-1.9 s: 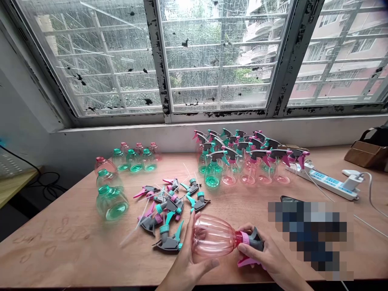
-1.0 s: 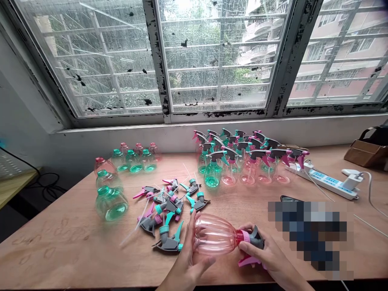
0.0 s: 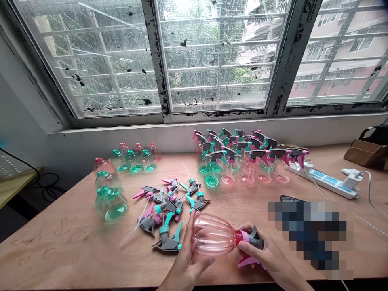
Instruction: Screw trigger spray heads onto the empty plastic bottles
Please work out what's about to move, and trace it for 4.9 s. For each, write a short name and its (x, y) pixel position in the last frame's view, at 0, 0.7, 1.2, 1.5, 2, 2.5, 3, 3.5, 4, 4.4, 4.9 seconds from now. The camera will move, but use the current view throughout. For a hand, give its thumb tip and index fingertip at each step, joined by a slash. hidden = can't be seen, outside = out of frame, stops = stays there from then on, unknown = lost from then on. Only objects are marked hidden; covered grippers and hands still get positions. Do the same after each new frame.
left hand: (212, 255)/(194, 212) (210, 253)/(195, 213) (209, 252)/(195, 214) (211, 256)/(195, 213) (212, 254)/(195, 213) (212, 258)/(195, 213) (212, 258)/(194, 213) (214, 259)/(194, 213) (213, 256)/(195, 213) (213, 256)/(195, 213) (211, 255)/(187, 207)

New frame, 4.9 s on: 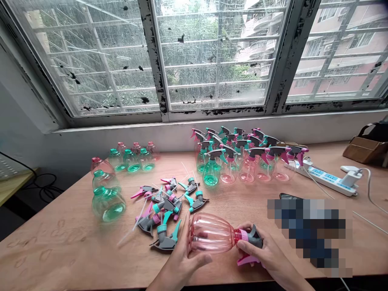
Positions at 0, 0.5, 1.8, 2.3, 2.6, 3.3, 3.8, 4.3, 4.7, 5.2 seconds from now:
pink translucent bottle: (212, 233) (212, 235) (213, 236) (213, 235) (213, 235) (213, 235) (219, 242) (219, 237) (217, 248) (216, 245)
pink and grey spray head: (252, 239) (252, 239) (252, 239) (253, 240) (253, 240) (253, 240) (258, 245) (259, 255) (257, 269) (258, 266)
left hand: (210, 255)/(186, 207) (210, 258)/(187, 209) (211, 260)/(194, 212) (210, 258)/(195, 213) (209, 258)/(193, 212) (208, 255)/(195, 213) (208, 262)/(196, 217) (200, 262)/(200, 230) (207, 279)/(197, 238) (202, 282)/(186, 234)
right hand: (237, 241)/(238, 238) (237, 241)/(238, 238) (237, 239)/(237, 236) (237, 242)/(237, 238) (237, 243)/(237, 239) (237, 240)/(237, 241) (243, 238)/(242, 248) (247, 232)/(242, 252) (243, 239)/(243, 265) (247, 251)/(241, 259)

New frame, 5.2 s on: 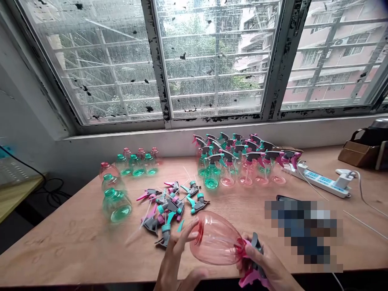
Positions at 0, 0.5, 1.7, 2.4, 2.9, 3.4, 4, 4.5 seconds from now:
pink translucent bottle: (216, 239) (216, 234) (210, 248) (225, 189) (221, 189) stops
pink and grey spray head: (255, 259) (259, 250) (253, 260) (236, 178) (223, 169) (227, 171) stops
pink translucent bottle: (110, 172) (110, 172) (110, 172) (110, 172) (110, 172) (113, 171) (77, 156) (124, 213)
pink and grey spray head: (173, 187) (173, 187) (173, 187) (173, 187) (173, 187) (173, 187) (173, 187) (175, 167)
left hand: (204, 269)/(190, 226) (205, 267)/(195, 221) (204, 257)/(192, 219) (219, 265)/(221, 239) (154, 204)/(157, 199) (114, 158)/(111, 156) (74, 152)/(75, 156) (82, 196)/(123, 181)
right hand: (244, 245)/(240, 254) (240, 250)/(239, 243) (236, 253)/(236, 264) (230, 184)/(238, 185) (219, 174)/(226, 169) (191, 197)/(189, 188) (173, 192)/(171, 187) (173, 172)/(173, 167)

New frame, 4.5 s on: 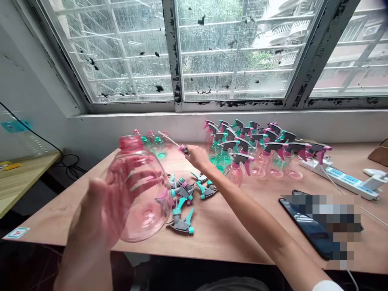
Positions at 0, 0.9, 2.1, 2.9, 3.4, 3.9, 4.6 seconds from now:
pink translucent bottle: (138, 192) (190, 209) (221, 215) hidden hidden hidden hidden
pink and grey spray head: (186, 150) (344, 215) (306, 239) (361, 273) outside outside (359, 280)
left hand: (93, 171)/(136, 159) (200, 216)/(193, 177) (230, 227)/(253, 221) (228, 256)/(184, 186) (212, 254)/(180, 198) (207, 248)/(185, 209) unknown
right hand: (183, 155)/(183, 151) (330, 219)/(320, 210) (256, 232)/(262, 209) (272, 250)/(291, 222) (288, 249)/(312, 226) (306, 257)/(314, 227) (268, 257)/(305, 242)

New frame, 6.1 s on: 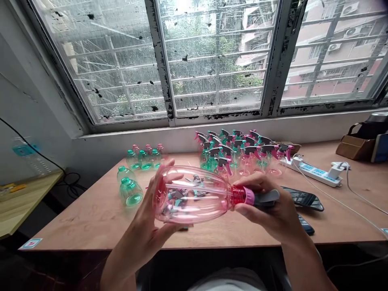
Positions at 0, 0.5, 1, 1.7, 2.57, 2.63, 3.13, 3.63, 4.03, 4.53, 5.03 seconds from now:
pink translucent bottle: (193, 195) (193, 191) (188, 195) (189, 190) (191, 181) (191, 179) (211, 206) (210, 208) stops
pink and grey spray head: (261, 198) (251, 192) (247, 196) (243, 194) (238, 185) (239, 184) (242, 211) (239, 213) stops
left hand: (183, 217)/(164, 169) (190, 215)/(163, 164) (185, 217)/(155, 165) (190, 212)/(175, 167) (192, 200)/(169, 158) (191, 194)/(174, 158) (209, 217)/(196, 193) (209, 218)/(193, 192) (207, 220)/(192, 194) (206, 218)/(194, 194) (204, 221)/(195, 196)
right hand: (232, 207)/(236, 191) (225, 200)/(229, 187) (223, 207)/(225, 191) (220, 204)/(224, 189) (219, 191)/(220, 184) (219, 189)/(221, 182) (230, 207)/(232, 212) (228, 208)/(227, 213) (228, 210)/(229, 211) (227, 213)/(228, 214) (227, 214)/(227, 214)

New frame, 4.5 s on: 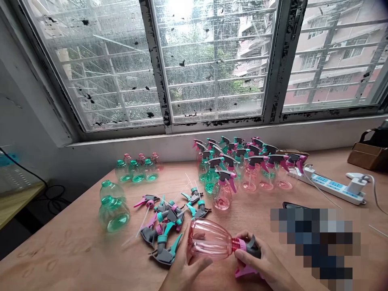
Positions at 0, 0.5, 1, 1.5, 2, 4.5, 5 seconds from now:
left hand: (207, 256)/(191, 217) (205, 261)/(193, 219) (207, 267)/(193, 218) (207, 268)/(191, 218) (205, 262)/(192, 219) unknown

